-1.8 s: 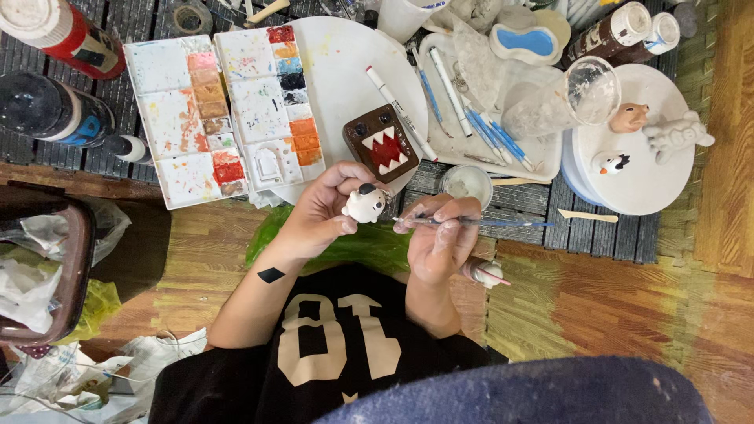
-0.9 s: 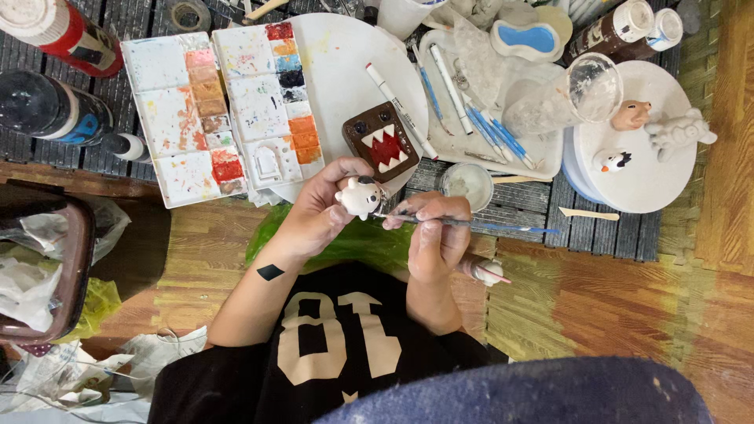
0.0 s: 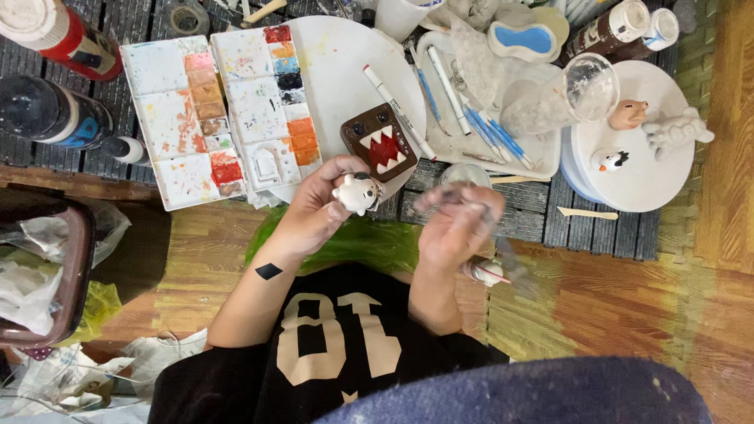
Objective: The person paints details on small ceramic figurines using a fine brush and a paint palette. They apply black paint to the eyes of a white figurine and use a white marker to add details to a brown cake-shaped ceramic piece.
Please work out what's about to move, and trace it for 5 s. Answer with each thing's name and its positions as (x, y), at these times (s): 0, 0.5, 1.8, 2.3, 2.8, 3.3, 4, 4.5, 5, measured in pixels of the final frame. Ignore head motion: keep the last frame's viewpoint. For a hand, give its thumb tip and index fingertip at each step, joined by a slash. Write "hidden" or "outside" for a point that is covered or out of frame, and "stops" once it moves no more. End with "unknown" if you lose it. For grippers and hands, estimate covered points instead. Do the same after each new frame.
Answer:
small white animal figurine keychain with black markings: (358, 193) (375, 200) (711, 121) (672, 28) outside outside outside outside outside
fine blue-handled paintbrush: (485, 226) (459, 216) outside (708, 59) (745, 39) (752, 52) (665, 24) (650, 0) outside
left hand: (334, 207)/(365, 168) (368, 226)/(367, 170) (602, 77)/(616, 61) (643, 21)/(644, 17) outside outside outside outside outside
right hand: (465, 199)/(458, 190) (415, 201)/(448, 195) (726, 101)/outside (695, 7)/(742, 20) outside (740, 16)/outside (647, 14)/(676, 10) outside outside

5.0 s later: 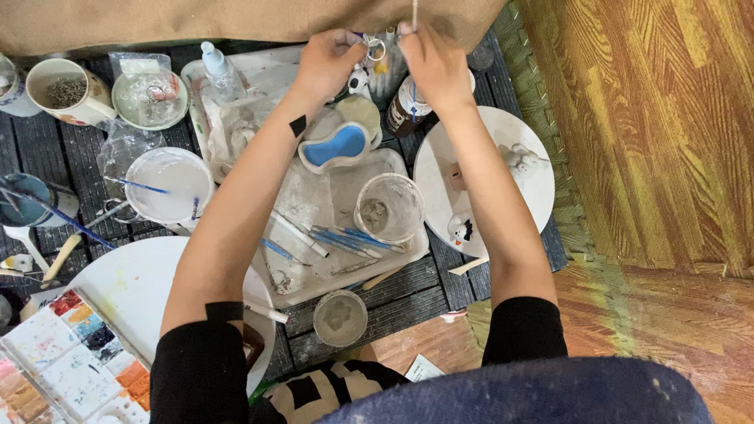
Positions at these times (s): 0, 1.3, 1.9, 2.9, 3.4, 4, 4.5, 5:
small white animal figurine keychain with black markings: (358, 81) hidden (381, 57) stops
fine blue-handled paintbrush: (415, 47) (475, 75) (460, 85) (547, 272) (383, 341) (373, 335) (395, 328) (56, 233)
small yellow and pink figurine keychain: (381, 68) (424, 78) (419, 98) (433, 57) stops
left hand: (361, 47)/(359, 48) (395, 50)/(383, 49) (387, 93)/(382, 91) (156, 367)/(139, 364) outside outside (262, 385)/(222, 377) outside
right hand: (407, 44)/(409, 38) (453, 52)/(473, 62) (441, 68)/(460, 70) (571, 259)/(555, 229) (394, 316)/(380, 313) (353, 303)/(362, 299) (378, 295)/(384, 298) (44, 232)/(61, 223)

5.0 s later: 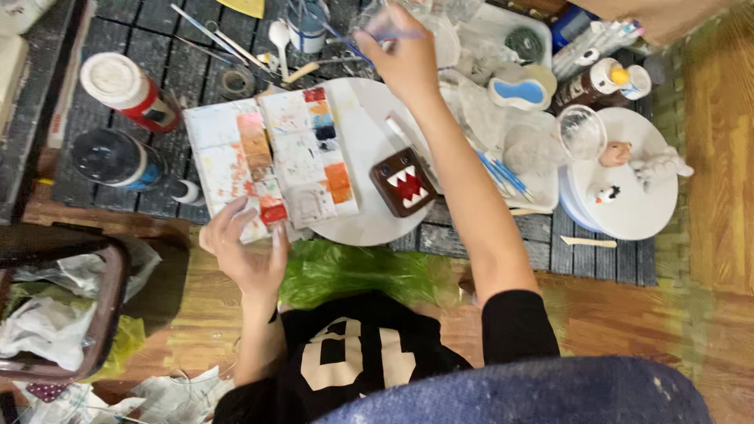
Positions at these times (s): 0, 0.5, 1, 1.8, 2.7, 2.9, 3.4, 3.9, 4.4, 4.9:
fine blue-handled paintbrush: (375, 37) outside (300, 1) hidden hidden hidden hidden hidden hidden hidden
white marker with red end: (406, 144) (410, 135) (413, 126) (484, 240) (531, 228) (534, 221) (527, 234) (612, 251) (481, 175) (464, 183)
white marker cap: hidden hidden hidden hidden hidden hidden (450, 237) (405, 260) (392, 245) (393, 245)
left hand: (280, 225)/(251, 213) (235, 219)/(204, 210) (278, 226)/(254, 217) (437, 258)/(443, 235) (471, 238)/(477, 219) (459, 225)/(464, 212) (454, 244)/(455, 231) (409, 266)/(401, 257) (398, 246)/(391, 240) (398, 246)/(391, 238)
right hand: (359, 36)/(372, 36) (318, 29)/(326, 7) (389, 130)/(398, 123) (498, 232)/(500, 213) (510, 227)/(495, 224) (499, 225)/(499, 218) (477, 232)/(472, 235) (606, 256)/(583, 243) (447, 177)/(446, 178) (433, 185)/(437, 183)

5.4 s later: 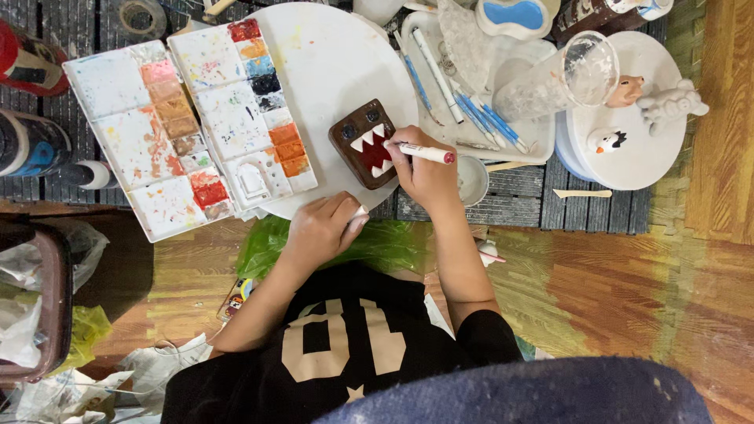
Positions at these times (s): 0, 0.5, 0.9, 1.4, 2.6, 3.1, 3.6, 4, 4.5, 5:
white marker with red end: (422, 152) (424, 150) (424, 154) (418, 157) (423, 154) (450, 162) (505, 177) (454, 205) (447, 222) (424, 233)
white marker cap: (358, 214) (358, 214) (357, 213) (358, 214) (358, 213) (358, 214) (349, 219) (365, 227) (370, 239) (372, 254)
left hand: (366, 218)/(353, 210) (365, 218)/(352, 211) (365, 217)/(352, 210) (365, 218)/(352, 211) (364, 218)/(351, 211) (364, 218)/(353, 211) (357, 222)/(347, 215) (367, 232)/(362, 218) (378, 247)/(374, 230) (387, 259)/(394, 241)
right hand: (390, 143)/(397, 140) (392, 144)/(397, 142) (391, 145)/(397, 142) (387, 147)/(394, 146) (391, 146)/(398, 143) (416, 144)/(419, 143) (489, 164)/(487, 160) (427, 206)/(421, 207) (411, 227)/(415, 222) (418, 236)/(413, 218)

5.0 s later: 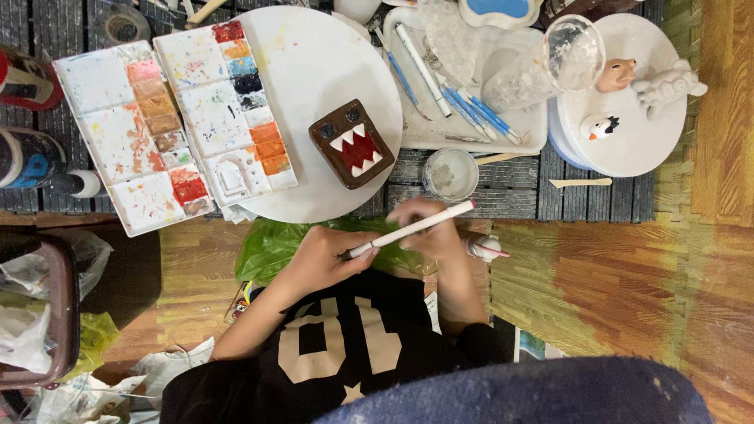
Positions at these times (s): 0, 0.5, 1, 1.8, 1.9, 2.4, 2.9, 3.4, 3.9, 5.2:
white marker with red end: (410, 228) (411, 237) (410, 231) outside outside outside hidden hidden hidden hidden
brown square ceramic piece with toothy red mouth: (351, 144) (351, 144) (351, 144) (351, 144) (351, 144) (351, 144) (351, 144) (353, 139) (356, 139) (626, 204)
left hand: (373, 255)/(380, 238) (376, 237)/(400, 233) (374, 223)/(395, 220) (355, 141)/(356, 121) (354, 136)/(354, 116) (352, 131)/(347, 102) (358, 194)/(323, 98) (357, 189)/(311, 96) (324, 193)/(289, 118) (524, 196)/(561, 146)
right hand: (405, 232)/(401, 215) (437, 208)/(422, 226) (441, 207)/(432, 218) outside outside outside (425, 123)/(475, 50) (355, 188)/(408, 128) (341, 169)/(411, 130) (575, 203)/(649, 231)

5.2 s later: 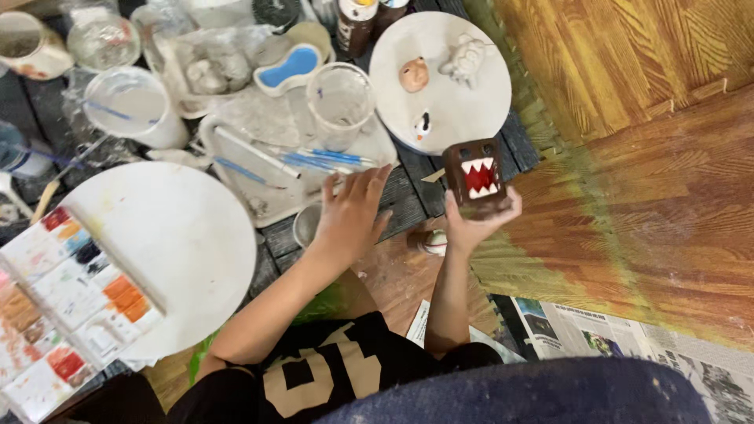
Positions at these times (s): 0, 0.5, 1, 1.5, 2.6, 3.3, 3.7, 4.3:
brown square ceramic piece with toothy red mouth: (476, 177) (477, 120) (472, 111) stops
small white and black bird figurine with orange beak: (422, 124) (425, 120) (427, 137) (265, 235) (181, 274) (175, 276) stops
long dark blue paintbrush: (32, 158) (32, 158) (32, 158) (32, 158) (32, 158) (32, 158) (11, 166) outside
left hand: (387, 215)/(384, 164) (424, 156)/(413, 107) (430, 153)/(418, 102) (288, 239)/(247, 189) (205, 283)/(157, 246) (126, 378)/(115, 388) (102, 392)/(89, 387) (103, 394)/(94, 387)
right hand: (447, 189)/(513, 186) (449, 142)/(508, 138) (458, 157)/(526, 163) (373, 211)/(394, 198) (242, 277)/(233, 255) (197, 202)/(173, 192) (72, 178)/(40, 160) (14, 77)/(18, 72)

